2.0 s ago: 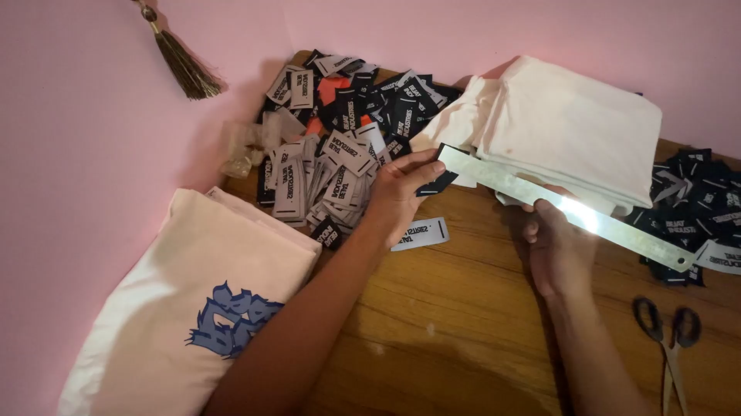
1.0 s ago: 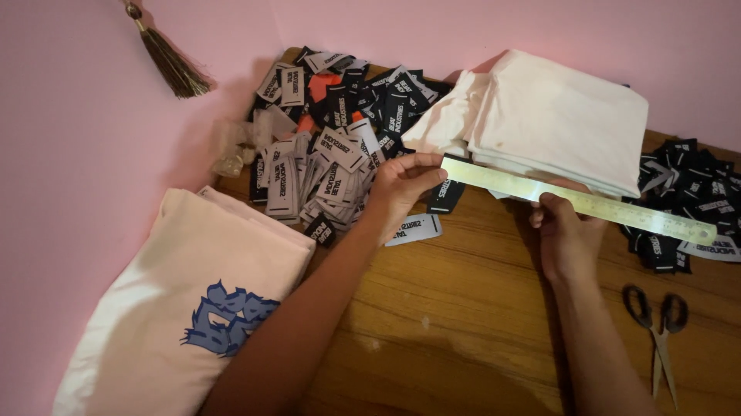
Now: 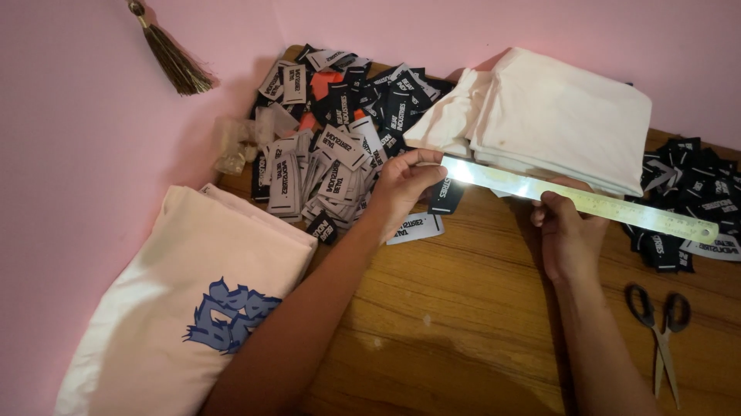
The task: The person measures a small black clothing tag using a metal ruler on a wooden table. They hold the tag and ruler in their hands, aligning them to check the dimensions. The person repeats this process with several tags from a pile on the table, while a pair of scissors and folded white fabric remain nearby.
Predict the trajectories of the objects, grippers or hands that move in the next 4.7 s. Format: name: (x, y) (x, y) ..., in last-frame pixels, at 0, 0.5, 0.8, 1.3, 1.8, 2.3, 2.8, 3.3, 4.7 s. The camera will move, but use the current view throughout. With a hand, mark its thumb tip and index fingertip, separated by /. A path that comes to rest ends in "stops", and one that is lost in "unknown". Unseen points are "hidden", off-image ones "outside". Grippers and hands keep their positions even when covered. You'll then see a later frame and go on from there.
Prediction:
metal ruler: (579, 200) (579, 200) (588, 193) (505, 246) (532, 239) (536, 163) (482, 97) (541, 170) (570, 182)
black clothing tag: (448, 187) (448, 185) (441, 172) (451, 191) (515, 164) (604, 152) (656, 199) (701, 240) (701, 240)
black clothing tag with grey reverse: (416, 228) (416, 228) (416, 228) (416, 228) (416, 228) (416, 228) (416, 228) (416, 228) (440, 184)
left hand: (445, 172)/(448, 160) (446, 172)/(446, 160) (438, 156)/(432, 149) (460, 179)/(449, 179) (474, 205)/(467, 192) (468, 225)/(475, 217) (448, 175)/(450, 167) (472, 212)/(476, 200) (423, 154)/(433, 164)
right hand: (544, 194)/(552, 187) (544, 193)/(550, 190) (605, 180)/(592, 188) (513, 200)/(490, 224) (552, 195)/(521, 173) (682, 209)/(634, 154) (686, 207)/outside (548, 202)/(537, 171) (559, 177)/(548, 177)

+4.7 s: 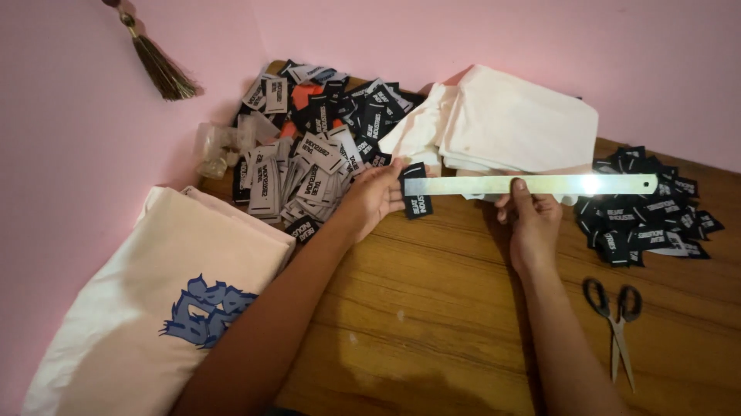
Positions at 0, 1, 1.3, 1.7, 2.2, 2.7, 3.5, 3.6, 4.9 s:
left hand: (396, 160)/(407, 170) (419, 188)/(423, 186) (424, 186)/(428, 181) (423, 184)/(431, 186) (424, 183)/(433, 184) (421, 182)/(432, 187) (424, 181)/(437, 175) (423, 178)/(437, 172) (427, 186)/(436, 174)
right hand: (520, 181)/(510, 181) (531, 181)/(525, 195) (528, 181)/(523, 197) (529, 183)/(526, 202) (531, 181)/(528, 204) (531, 180)/(529, 203) (531, 181)/(526, 203) (531, 181)/(527, 204) (525, 183)/(521, 173)

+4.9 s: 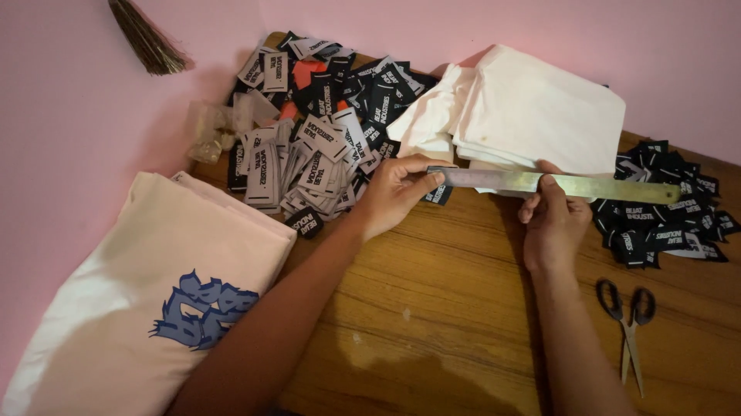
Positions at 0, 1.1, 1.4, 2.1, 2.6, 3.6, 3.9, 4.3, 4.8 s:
black clothing tag with grey reverse: (440, 188) (426, 170) (419, 169) (428, 158) (438, 163) (427, 174) (430, 178) (436, 190) (433, 192)
left hand: (442, 178)/(452, 165) (429, 166)/(428, 151) (425, 154)/(415, 147) (415, 165)/(414, 150) (394, 128)/(437, 145) (403, 128)/(445, 154) (403, 132)/(450, 154) (388, 128)/(460, 165) (387, 125)/(462, 168)
right hand: (546, 176)/(541, 165) (550, 182)/(556, 171) (547, 181)/(550, 172) (548, 180)/(541, 171) (538, 176)/(527, 169) (536, 179)/(529, 196) (542, 181)/(535, 195) (548, 179)/(542, 191) (547, 183)/(541, 193)

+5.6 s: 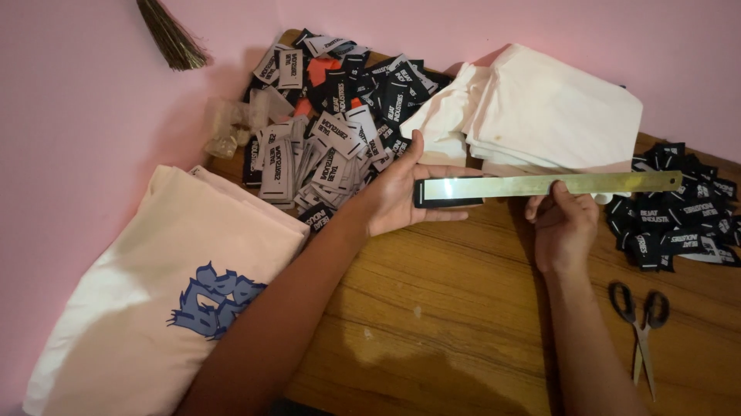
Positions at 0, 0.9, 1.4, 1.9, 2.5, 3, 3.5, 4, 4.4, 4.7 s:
black clothing tag with grey reverse: (448, 194) (449, 195) (449, 197) (449, 196) (450, 197) (450, 197) (450, 197) (449, 196) (450, 196) (429, 167)
left hand: (412, 127)/(473, 172) (412, 124)/(478, 176) (412, 124)/(481, 175) (410, 123)/(480, 173) (407, 123)/(478, 172) (408, 122)/(481, 173) (406, 122)/(479, 174) (404, 120)/(481, 174) (404, 120)/(479, 170) (403, 125)/(444, 141)
right hand: (560, 184)/(554, 194) (552, 183)/(547, 197) (550, 184)/(543, 200) (549, 184)/(540, 200) (549, 182)/(541, 197) (548, 183)/(540, 191) (548, 183)/(538, 189) (548, 182)/(539, 189) (551, 182)/(546, 192) (553, 180)/(550, 190)

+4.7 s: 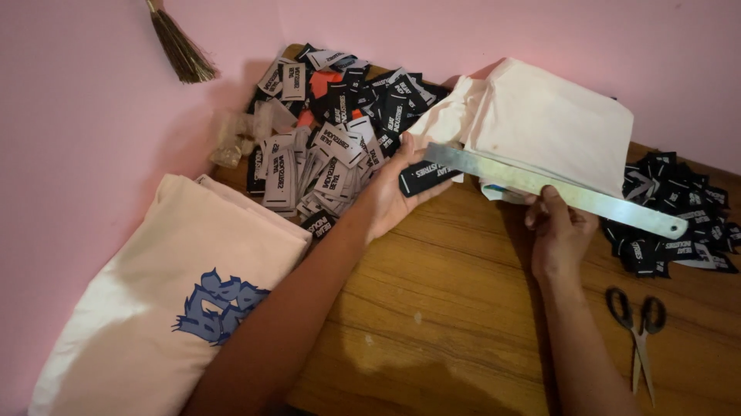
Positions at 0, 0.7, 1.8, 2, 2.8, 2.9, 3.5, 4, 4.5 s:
metal ruler: (556, 190) (540, 195) (542, 187) (541, 187) (535, 186) stops
black clothing tag with grey reverse: (428, 176) (414, 163) (416, 165) (417, 171) stops
left hand: (402, 135)/(442, 150) (419, 151)/(423, 139) (427, 158)/(423, 140) (427, 156)/(420, 142) (422, 153)/(427, 135) (423, 153)/(428, 136) stops
right hand: (549, 188)/(546, 198) (562, 193)/(550, 178) (560, 191)/(549, 209) (559, 190)/(551, 205) (551, 189)/(544, 202) (551, 189)/(543, 198) (555, 190)/(547, 199) (553, 188)/(552, 188) (551, 187)/(542, 206)

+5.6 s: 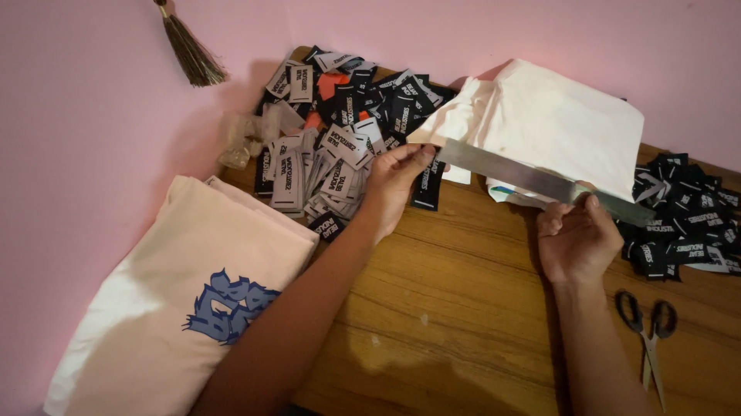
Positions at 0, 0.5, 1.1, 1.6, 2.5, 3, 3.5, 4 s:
black clothing tag with grey reverse: (430, 181) (431, 183) (428, 183) (437, 164) stops
left hand: (429, 156)/(435, 146) (428, 160)/(430, 143) (431, 155)/(427, 159) (434, 158)/(420, 136) (437, 163)/(427, 168) (442, 163)/(434, 164) (440, 162)/(442, 160) (439, 161)/(441, 160)
right hand: (588, 197)/(581, 190) (568, 189)/(559, 206) (575, 196)/(577, 211) (571, 202)/(573, 188) (553, 192)/(549, 188) (555, 192)/(553, 188) (553, 191)/(551, 190) (552, 191)/(550, 199)

